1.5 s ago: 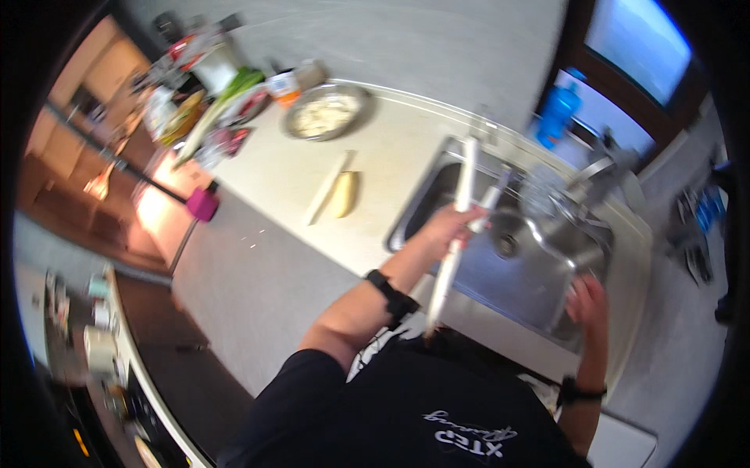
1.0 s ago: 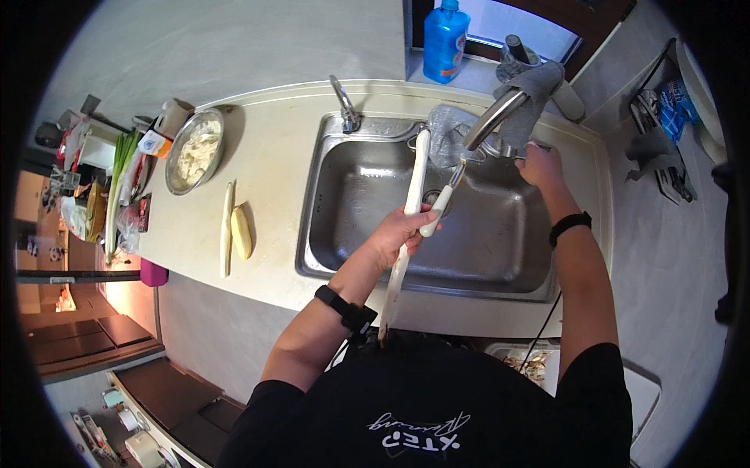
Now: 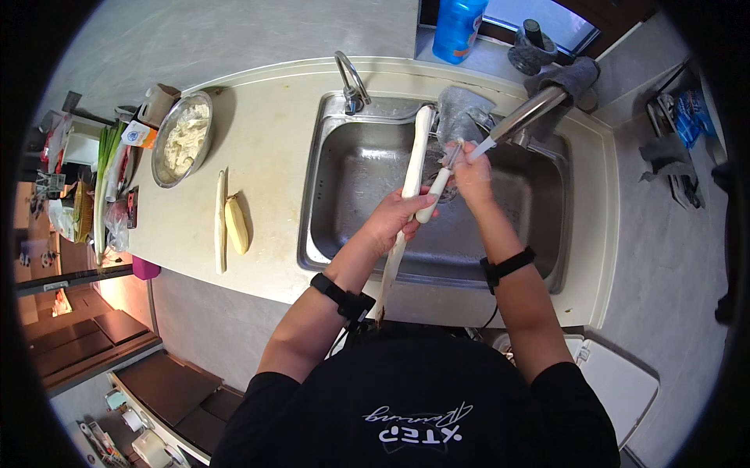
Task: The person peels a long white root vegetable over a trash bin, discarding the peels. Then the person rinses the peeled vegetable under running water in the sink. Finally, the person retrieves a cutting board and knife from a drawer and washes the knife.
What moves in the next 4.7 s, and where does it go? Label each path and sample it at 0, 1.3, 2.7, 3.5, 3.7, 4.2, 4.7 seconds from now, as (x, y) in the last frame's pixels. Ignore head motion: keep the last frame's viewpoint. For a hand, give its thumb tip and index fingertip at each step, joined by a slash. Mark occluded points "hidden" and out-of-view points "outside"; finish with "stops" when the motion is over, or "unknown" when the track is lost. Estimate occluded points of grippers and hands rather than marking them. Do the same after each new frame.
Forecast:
long peeled white yam: (405, 213) (411, 206) (468, 146) (474, 171) (476, 177) (447, 149) (433, 166)
white-handled vegetable peeler: (442, 179) (441, 174) (482, 215) (508, 225) (522, 229) (490, 210) (506, 177)
left hand: (432, 195)/(429, 194) (440, 197)/(432, 190) (487, 122)/(479, 131) (466, 117)/(467, 130) (452, 118)/(457, 130) (450, 120)/(448, 134) (388, 160)/(368, 158)
right hand: (449, 149)/(444, 152) (448, 153)/(448, 156) (465, 212)/(465, 221) (487, 232)/(497, 241) (504, 236)/(515, 238) (472, 224)/(482, 230) (500, 196)/(503, 187)

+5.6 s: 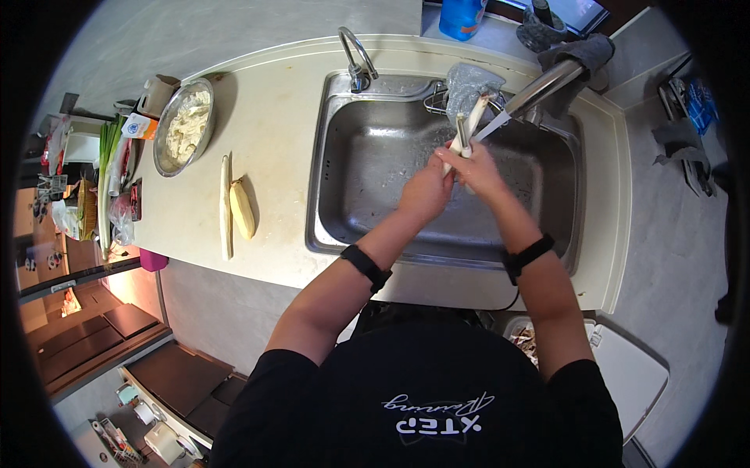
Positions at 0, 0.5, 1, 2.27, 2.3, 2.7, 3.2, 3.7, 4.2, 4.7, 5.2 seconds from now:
white-handled vegetable peeler: (464, 143) (468, 145) (469, 152) (473, 151) (481, 144) (455, 173) (458, 167) (464, 164) (474, 150) (475, 153) (481, 126)
left hand: (452, 171)/(441, 168) (454, 185)/(440, 175) (459, 194)/(460, 182) (455, 193)/(455, 167) (455, 192)/(455, 166) (451, 192)/(451, 172) (446, 187)/(442, 171) (457, 186)/(459, 171) (457, 193)/(461, 169) (450, 196)/(457, 202) (461, 177)/(459, 172)
right hand: (443, 150)/(447, 153) (445, 149)/(448, 163) (451, 157)/(459, 159) (477, 164)/(485, 168) (478, 163)/(486, 167) (467, 176)/(473, 179) (469, 172)/(478, 177) (473, 171)/(479, 175) (483, 161)/(490, 166) (451, 149)/(448, 155) (459, 117)/(456, 126)

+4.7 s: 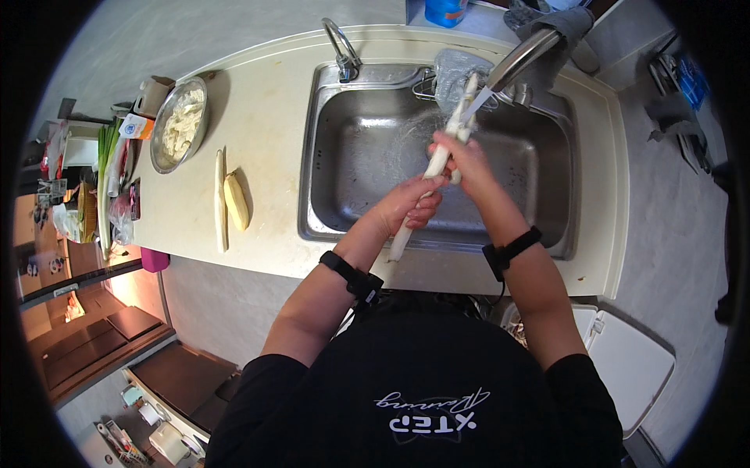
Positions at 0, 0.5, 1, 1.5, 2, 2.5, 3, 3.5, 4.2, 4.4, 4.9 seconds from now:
long peeled white yam: (435, 167) (429, 160) (430, 194) (419, 191) (415, 190) (422, 199) (430, 198) (433, 178) (449, 149) (454, 114) (446, 109)
white-handled vegetable peeler: (464, 136) (468, 109) (457, 128) (450, 121) (490, 101) (479, 108) (467, 122) (483, 112) (493, 136) (481, 184) (493, 198)
left hand: (439, 179)/(446, 185) (448, 158)/(448, 154) (451, 181)/(456, 174) (435, 185)/(434, 172) (430, 188)/(429, 173) (441, 182)/(448, 174) (441, 158)/(460, 155) (452, 161)/(454, 148) (466, 126)/(462, 126) (466, 93)/(462, 100) (425, 41)/(428, 65)
right hand: (439, 132)/(436, 139) (445, 100)/(444, 110) (430, 143)/(435, 141) (460, 130)/(463, 131) (492, 113)/(500, 118) (485, 119)/(493, 124) (476, 131)/(478, 136) (486, 125)/(492, 129) (491, 140)/(483, 151) (472, 181)/(466, 188) (494, 182)/(489, 189)

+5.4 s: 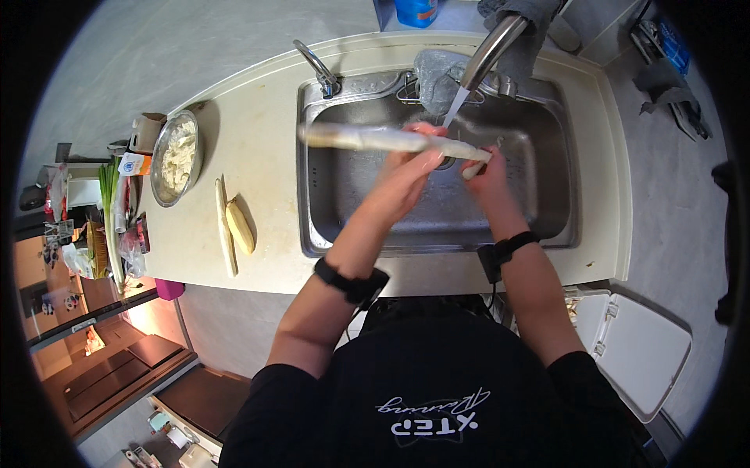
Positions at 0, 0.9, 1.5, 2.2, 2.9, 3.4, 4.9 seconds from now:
long peeled white yam: (401, 140) (416, 181) (413, 186) (414, 201) (404, 196) (408, 199) (390, 215)
white-handled vegetable peeler: (483, 161) (448, 122) (439, 159) (452, 118) (429, 146) (426, 146) (453, 119)
left hand: (429, 149)/(433, 132) (438, 163)/(434, 160) (439, 174)/(435, 165) (436, 169)/(432, 156) (408, 159)/(426, 154) (411, 158)/(421, 169) (397, 174)/(404, 178)
right hand: (483, 145)/(481, 152) (424, 107)/(429, 113) (454, 162)/(457, 158) (454, 143)/(457, 138) (446, 149)/(446, 142) (445, 156)/(446, 147) (456, 134)/(458, 134)

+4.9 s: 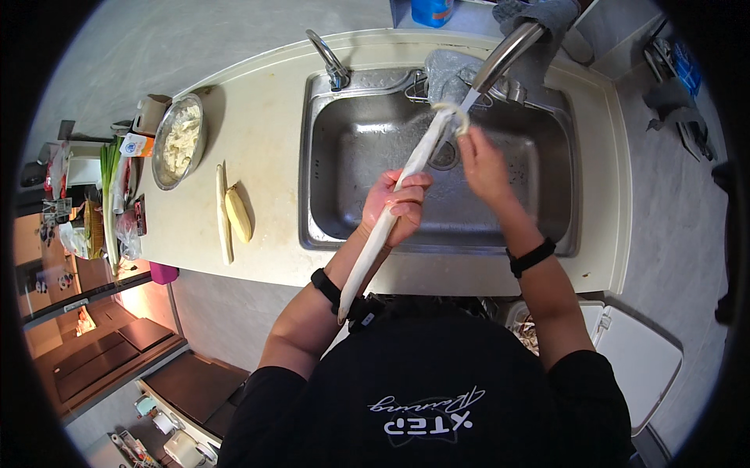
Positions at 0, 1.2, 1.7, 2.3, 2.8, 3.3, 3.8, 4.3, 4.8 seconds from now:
long peeled white yam: (390, 212) (388, 212) (398, 219) (406, 197) (421, 179) (470, 142) (492, 143) (496, 153) (484, 140)
white-handled vegetable peeler: (459, 121) (467, 109) (456, 112) (475, 122) (475, 150) (486, 175) (533, 187) hidden hidden
left hand: (401, 171)/(407, 176) (393, 191)/(408, 194) (402, 190)/(416, 178) (401, 166)/(412, 151) (422, 156)/(424, 139) (483, 117)/(474, 118) (431, 59)/(450, 68) (458, 74)/(476, 90) (435, 46)/(453, 62)
right hand: (462, 136)/(463, 135) (470, 122)/(472, 125) (463, 128)/(467, 124) (474, 128)/(480, 126) (481, 138)/(467, 152) (461, 197)/(469, 190) (522, 215)/(523, 206) (517, 215)/(520, 210) (504, 211)/(506, 205)

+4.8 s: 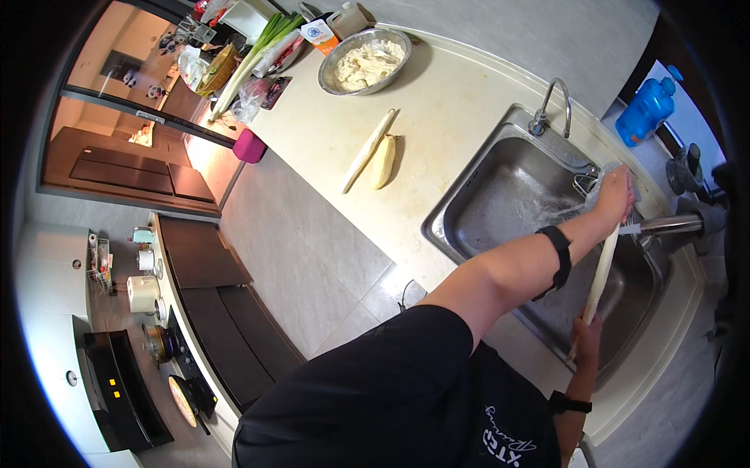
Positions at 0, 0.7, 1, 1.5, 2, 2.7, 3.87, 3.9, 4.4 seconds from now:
long peeled white yam: (606, 257) (604, 246) (586, 201) (515, 159) (512, 157) (547, 213) (507, 233) (507, 233) (495, 234)
white-handled vegetable peeler: hidden (580, 295) (582, 272) (582, 241) (601, 219) (604, 234) (601, 234) (600, 233) (593, 227)
left hand: (625, 165)/(627, 186) (626, 237)/(620, 244) (604, 178)/(598, 192) (514, 125)/(517, 146) (529, 137)/(522, 156) (570, 215)/(557, 221) (535, 239)/(529, 233) (533, 239)/(528, 233) (531, 239)/(534, 233)
right hand: (577, 319)/(581, 315) (577, 292)/(578, 289) (576, 263)/(577, 264) (592, 219)/(581, 231) (597, 213)/(592, 221) (606, 226)/(596, 230) (592, 247)/(595, 249) (593, 247)/(596, 249) (597, 244)/(599, 244)

